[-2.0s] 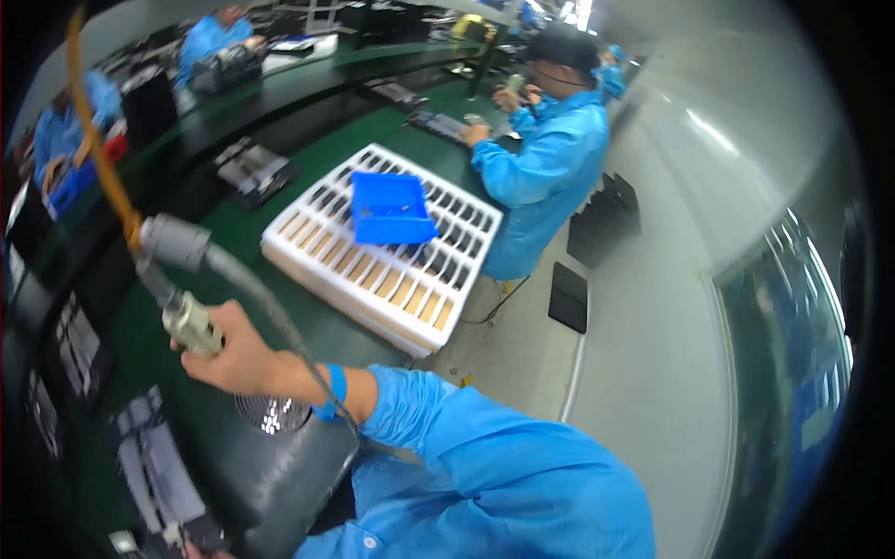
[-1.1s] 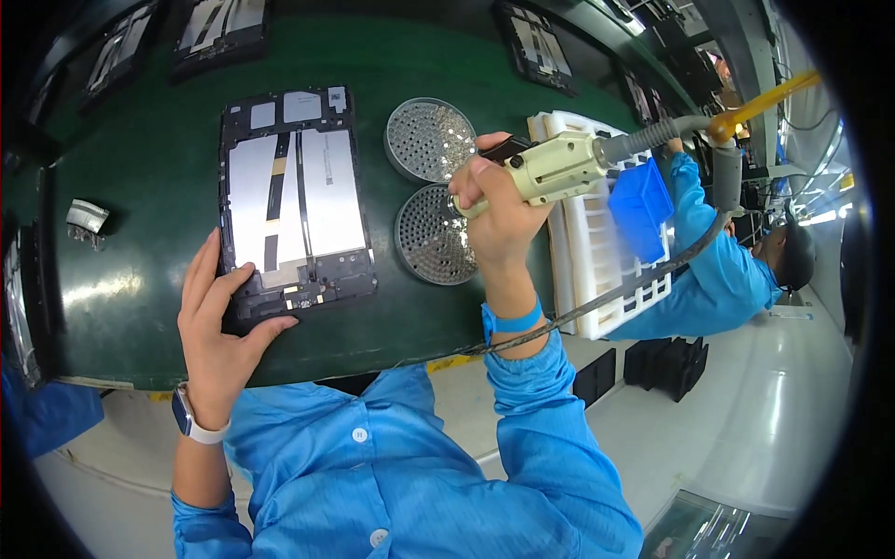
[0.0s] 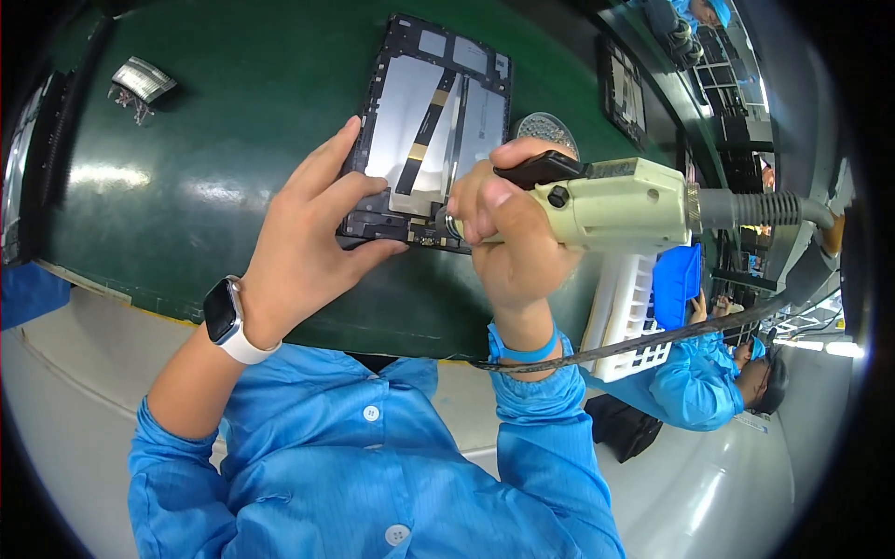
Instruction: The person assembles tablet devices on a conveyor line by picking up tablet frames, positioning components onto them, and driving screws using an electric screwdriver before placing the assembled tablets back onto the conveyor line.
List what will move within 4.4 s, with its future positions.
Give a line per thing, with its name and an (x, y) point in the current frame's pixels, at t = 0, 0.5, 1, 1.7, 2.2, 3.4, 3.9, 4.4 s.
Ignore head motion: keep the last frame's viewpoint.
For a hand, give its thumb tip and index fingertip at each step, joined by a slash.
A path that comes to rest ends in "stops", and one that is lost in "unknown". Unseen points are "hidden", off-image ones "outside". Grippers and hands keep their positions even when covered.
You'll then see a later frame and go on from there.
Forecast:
pale green electric screwdriver: (601, 207) (638, 212) (659, 149) (659, 152) (681, 190) (612, 137) (664, 159) (654, 149)
black tablet frame with silver panel: (431, 137) (431, 136) (431, 136) (431, 136) (415, 151) (362, 258) (356, 260) (358, 265)
small black cover plate: hidden hidden (163, 92) (427, 9) hidden hidden (438, 134) (438, 135)
left hand: (384, 243)/(378, 189) (180, 109)/(196, 63) (155, 85)/(168, 66) (462, 24)/(458, 15) (503, 61)/(495, 55) (455, 151)/(455, 149) stops
right hand: (500, 183)/(497, 145) (526, 181)/(545, 150) (615, 114)/(618, 106) (618, 117)/(622, 109) (640, 151)/(647, 138) (532, 107)/(537, 90) (619, 122)/(623, 115) (608, 116)/(611, 109)

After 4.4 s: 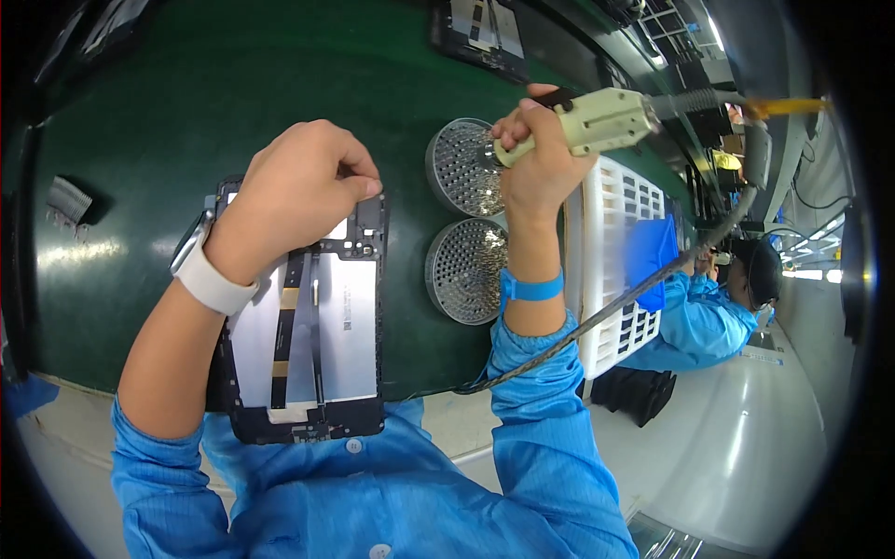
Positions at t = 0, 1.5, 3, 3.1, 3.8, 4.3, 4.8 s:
pale green electric screwdriver: (590, 124) (628, 201) (596, 180) (596, 180) (542, 199) (530, 191) (651, 211)
black tablet frame with silver panel: (305, 319) (223, 1) (397, 19) stops
black tablet frame with silver panel: hidden hidden (337, 159) (338, 161) (353, 160) (345, 158) (360, 160)
left hand: (365, 186)/(362, 181) (231, 60)/(239, 27) (270, 220)/(237, 150) (274, 223)/(239, 153) (329, 274)/(316, 200) (324, 276)/(314, 202) (110, 205)/(114, 163)
right hand: (529, 100)/(531, 90) (572, 176)/(575, 148) (540, 157)/(548, 145) (540, 157)/(548, 145) (426, 191)/(423, 146) (409, 198)/(400, 156) (592, 167)/(581, 127)

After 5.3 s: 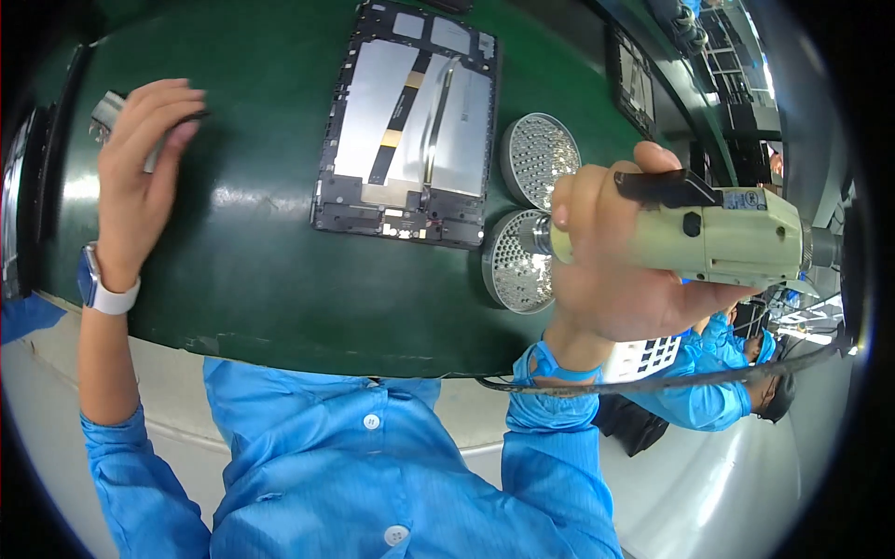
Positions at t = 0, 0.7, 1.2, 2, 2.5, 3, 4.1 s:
pale green electric screwdriver: (699, 235) (580, 226) (583, 202) (710, 247) (661, 180) (678, 204) (623, 188)
black tablet frame with silver panel: (413, 123) (407, 141) (409, 127) (410, 204) (381, 290) (378, 285) (374, 287)
small black cover plate: (187, 120) hidden hidden hidden (410, 148) (453, 167) hidden
left hand: (182, 125)/(194, 106) (349, 244)/(368, 227) (348, 226)/(369, 210) (433, 79)/(431, 70) (410, 156)/(423, 134) (465, 179)/(454, 157) (452, 163)/(448, 162)
right hand: (755, 293)/(636, 114) (689, 274)/(477, 137) (701, 271)/(472, 104) (750, 296)/(698, 156) (723, 231)/(599, 100) (730, 264)/(640, 125) (697, 253)/(545, 104)

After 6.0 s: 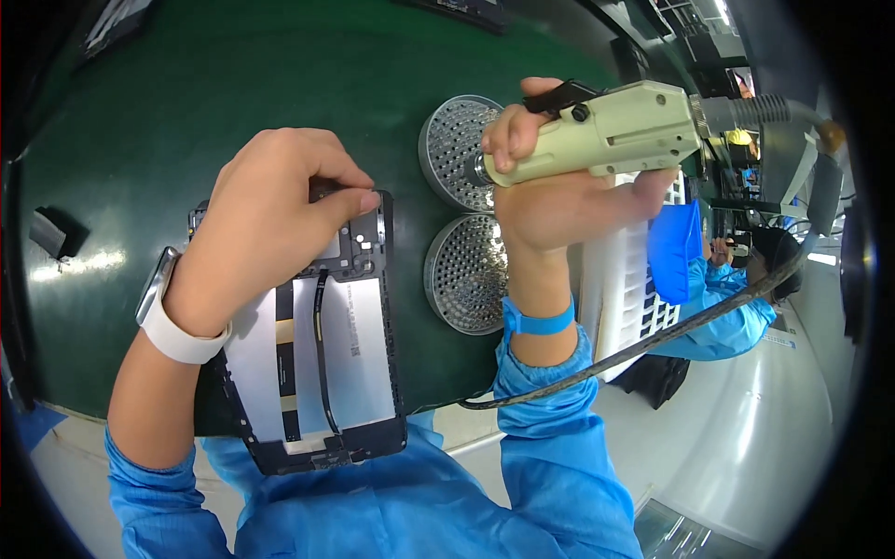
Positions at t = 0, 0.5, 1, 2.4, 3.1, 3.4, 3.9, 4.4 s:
pale green electric screwdriver: (608, 134) (708, 211) (688, 197) (601, 184) (596, 218) (568, 205) (550, 214) (621, 291)
black tablet frame with silver panel: (310, 340) (314, 332) (302, 329) (331, 338) (329, 327) (327, 325) (325, 322) (285, 290)
small black cover plate: (330, 190) (321, 208) (330, 217) hidden hidden hidden hidden hidden
left hand: (356, 198)/(355, 185) (345, 214)/(348, 197) (341, 218)/(346, 204) (361, 199)/(360, 194) (359, 185)/(365, 179) (356, 179)/(363, 174) (357, 182)/(356, 169) (311, 430)/(305, 384)
right hand: (682, 178)/(538, 75) (752, 264)/(692, 133) (741, 243)/(664, 119) (709, 243)/(470, 58) (713, 276)/(456, 91) (698, 263)/(425, 91) (703, 266)/(386, 114) (690, 337)/(556, 212)

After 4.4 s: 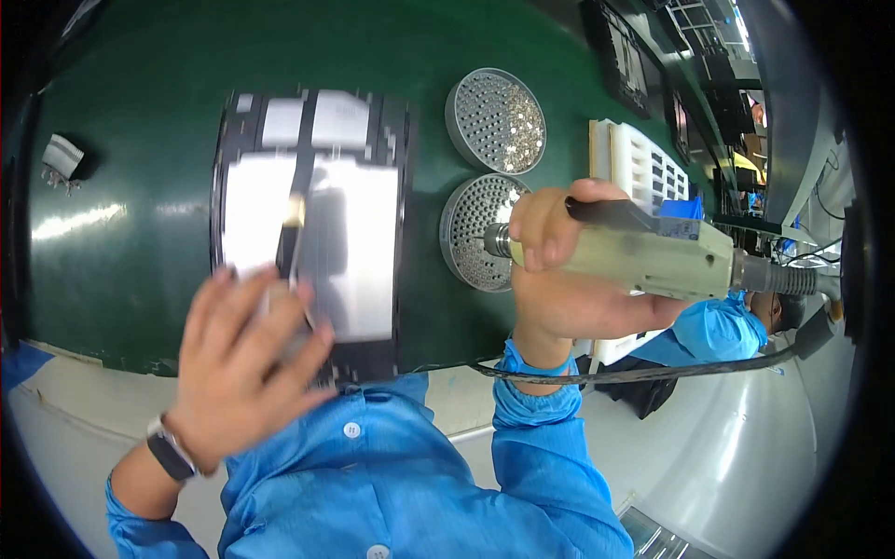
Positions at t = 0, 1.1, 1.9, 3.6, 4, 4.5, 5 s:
pale green electric screwdriver: (636, 256) (612, 256) (464, 274) (672, 221) (634, 211) (643, 215) (558, 227)
black tablet frame with silver panel: (310, 231) (323, 144) (328, 139) outside stops
black tablet frame with silver panel: hidden hidden hidden hidden (312, 132) (336, 151) (367, 132)
left hand: (312, 389)/(316, 333) (316, 292)/(307, 179) (298, 299)/(271, 215) unknown
right hand: (696, 311)/(583, 174) (735, 284)/(419, 110) (637, 355)/(296, 214) (721, 291)/(626, 151) (685, 264)/(595, 158) (693, 255)/(609, 155) (681, 292)/(390, 152)

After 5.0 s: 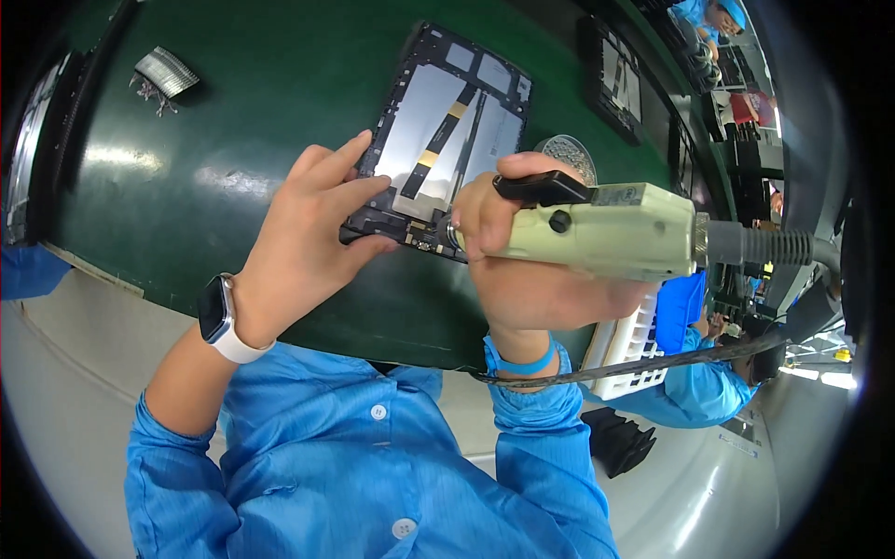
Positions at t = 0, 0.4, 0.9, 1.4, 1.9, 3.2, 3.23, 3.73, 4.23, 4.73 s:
pale green electric screwdriver: (598, 232) (578, 227) (691, 209) (649, 156) (647, 156) (626, 171) (624, 168) (603, 168) (623, 159) (644, 153)
black tablet frame with silver panel: (445, 144) (449, 138) (437, 144) (437, 144) (437, 144) (391, 258) stops
small black cover plate: hidden hidden hidden (185, 81) (247, 56) hidden hidden hidden hidden (464, 156)
left hand: (376, 243)/(382, 181) (380, 244)/(387, 181) (188, 86)/(206, 52) (196, 84)/(205, 67) (260, 61)/(263, 43) (478, 165)/(478, 159) stops
right hand: (673, 299)/(507, 158) (661, 301)/(491, 168) (728, 265)/(640, 138) (691, 194)/(627, 120) (691, 196)/(624, 122) (684, 208)/(584, 118) (679, 207)/(579, 118) (657, 211)/(561, 126) (670, 202)/(595, 114) (687, 189)/(613, 117)

